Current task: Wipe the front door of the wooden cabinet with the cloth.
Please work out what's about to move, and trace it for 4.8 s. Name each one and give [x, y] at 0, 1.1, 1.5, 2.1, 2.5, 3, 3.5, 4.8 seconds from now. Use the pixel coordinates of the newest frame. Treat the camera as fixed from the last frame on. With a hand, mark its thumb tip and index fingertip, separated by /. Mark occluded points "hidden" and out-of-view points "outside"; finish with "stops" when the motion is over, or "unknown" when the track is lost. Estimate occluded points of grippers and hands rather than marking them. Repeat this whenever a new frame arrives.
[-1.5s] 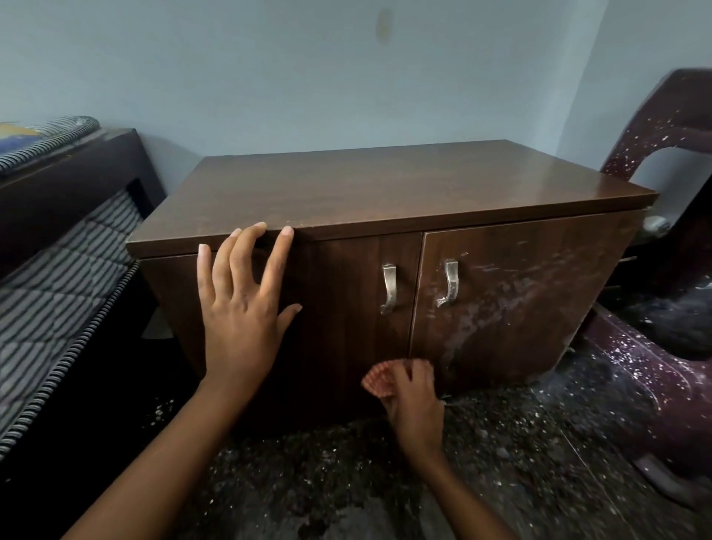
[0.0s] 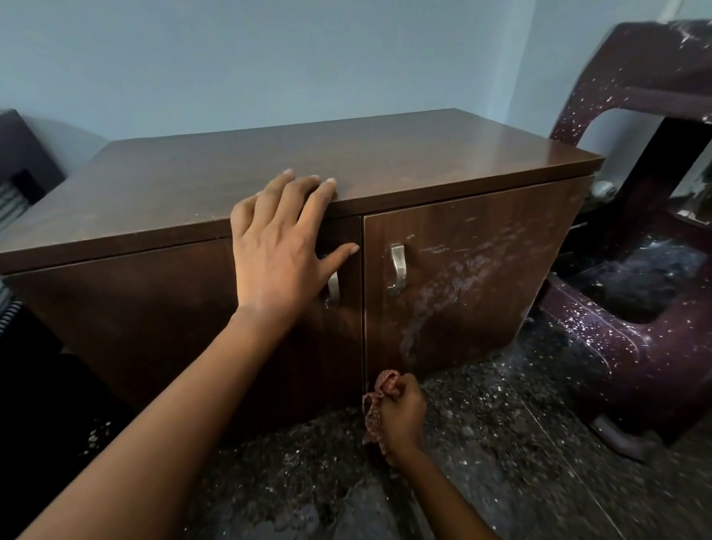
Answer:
red checkered cloth: [378, 403] [372, 370] [359, 406] [387, 387] [436, 379] [461, 365] [475, 358] [526, 294]
right hand: [382, 400]/[381, 391] [385, 365]/[393, 351] [362, 395]/[365, 385] [395, 368]/[392, 366] [439, 370]/[438, 364] [470, 351]/[462, 350] [491, 339]/[465, 344] [520, 282]/[549, 276]

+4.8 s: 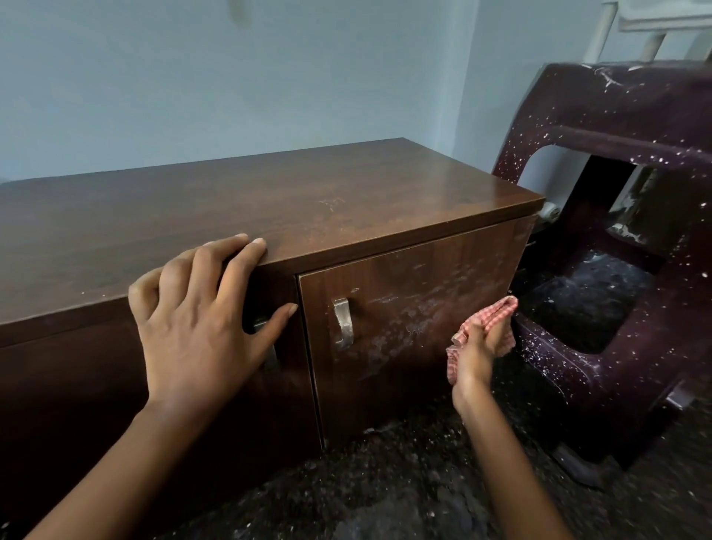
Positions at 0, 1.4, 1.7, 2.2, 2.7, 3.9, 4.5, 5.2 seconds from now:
red checkered cloth: [483, 327] [518, 256] [515, 268] [499, 247] [363, 286] [461, 360] [450, 350] [468, 282]
left hand: [286, 298]/[247, 242] [288, 299]/[246, 242] [288, 297]/[249, 241] [287, 299]/[248, 244] [285, 299]/[250, 243] [303, 298]/[249, 247] stops
right hand: [475, 317]/[504, 307] [498, 291]/[520, 242] [507, 296]/[526, 252] [497, 293]/[485, 241] [360, 338]/[332, 274] [464, 371]/[480, 339] [434, 367]/[452, 333] [453, 320]/[452, 278]

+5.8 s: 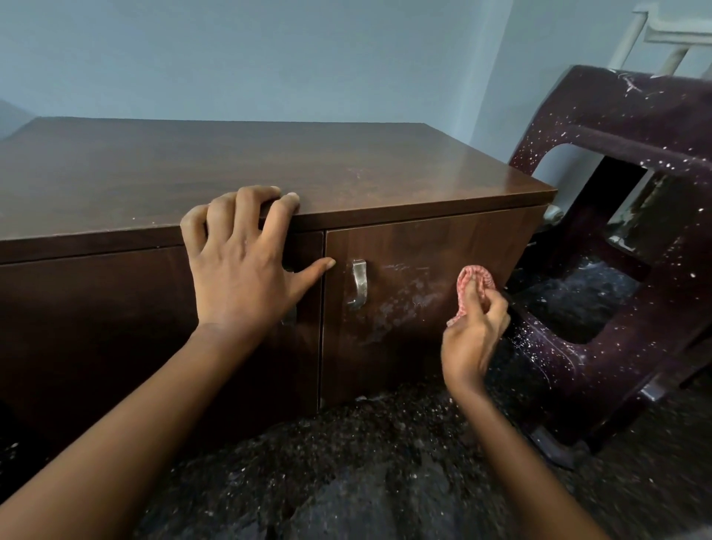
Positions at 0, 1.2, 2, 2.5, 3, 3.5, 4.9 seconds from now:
red checkered cloth: [472, 289] [416, 274] [471, 313] [492, 287] [433, 342] [425, 330] [430, 300]
right hand: [464, 322]/[470, 281] [424, 317]/[398, 266] [465, 313]/[469, 303] [475, 308]/[508, 266] [436, 345]/[464, 321] [413, 347]/[448, 310] [417, 342]/[426, 286]

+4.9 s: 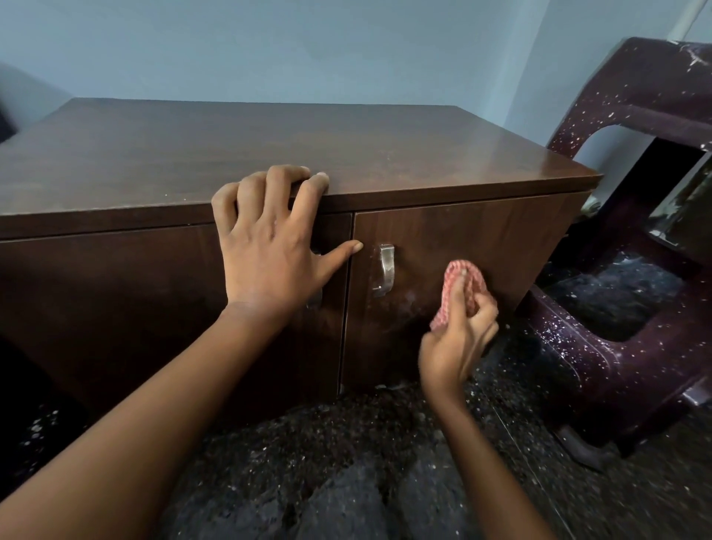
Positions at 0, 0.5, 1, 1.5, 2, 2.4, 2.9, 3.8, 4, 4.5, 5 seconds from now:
red checkered cloth: [457, 289] [431, 275] [447, 259] [401, 333] [348, 302] [393, 383] [454, 244] [415, 313] [443, 318] [377, 351] [350, 400]
right hand: [442, 332]/[453, 274] [432, 324]/[404, 273] [460, 299]/[415, 255] [415, 334]/[417, 276] [346, 312]/[366, 274] [380, 372]/[394, 378] [447, 286]/[458, 230] [410, 355]/[391, 308] [440, 358]/[425, 309] [377, 399]/[355, 343] [359, 404]/[386, 379]

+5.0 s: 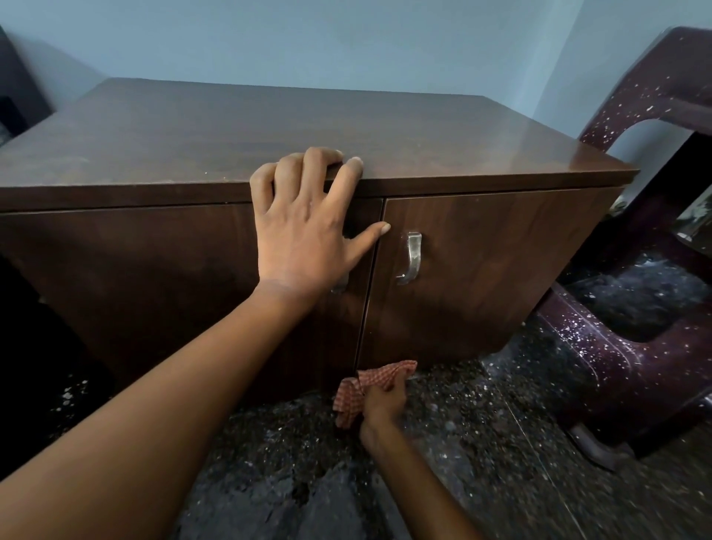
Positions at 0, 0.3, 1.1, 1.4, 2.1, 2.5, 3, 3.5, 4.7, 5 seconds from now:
red checkered cloth: [365, 386] [378, 357] [560, 213] [586, 212] [516, 320] [486, 320] [449, 247] [421, 304] [359, 370] [380, 330]
left hand: [382, 214]/[345, 166] [382, 215]/[345, 166] [382, 215]/[341, 166] [381, 214]/[340, 164] [383, 212]/[342, 163] [384, 216]/[345, 164] [359, 269]/[358, 208] [289, 368]/[312, 372] [215, 438]/[230, 424] [220, 437]/[236, 425]
right hand: [374, 390]/[400, 368] [390, 355]/[400, 328] [547, 226]/[555, 204] [579, 217]/[601, 189] [503, 327]/[539, 297] [488, 320]/[519, 300] [436, 287]/[430, 230] [400, 340]/[411, 289] [357, 410]/[336, 365] [365, 365]/[361, 321]

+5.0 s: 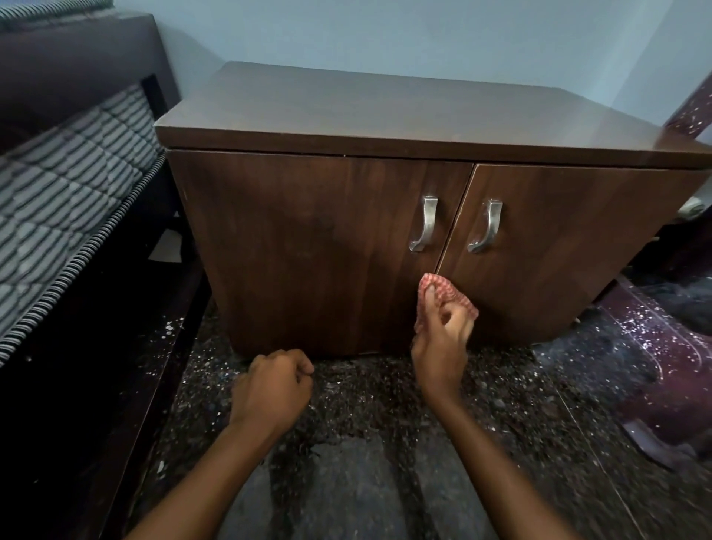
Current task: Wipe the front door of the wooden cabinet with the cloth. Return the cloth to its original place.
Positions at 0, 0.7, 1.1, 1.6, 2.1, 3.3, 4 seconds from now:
red checkered cloth: [445, 297] [451, 328] [385, 337] [170, 315] [269, 302] outside outside
left hand: [303, 367]/[315, 361] [307, 369]/[317, 363] [280, 374]/[291, 367] [141, 336]/[128, 320] [228, 295]/[268, 319] outside outside
right hand: [427, 329]/[428, 287] [462, 353]/[465, 312] [363, 359]/[389, 324] [170, 342]/[166, 308] [294, 289]/[279, 251] outside outside

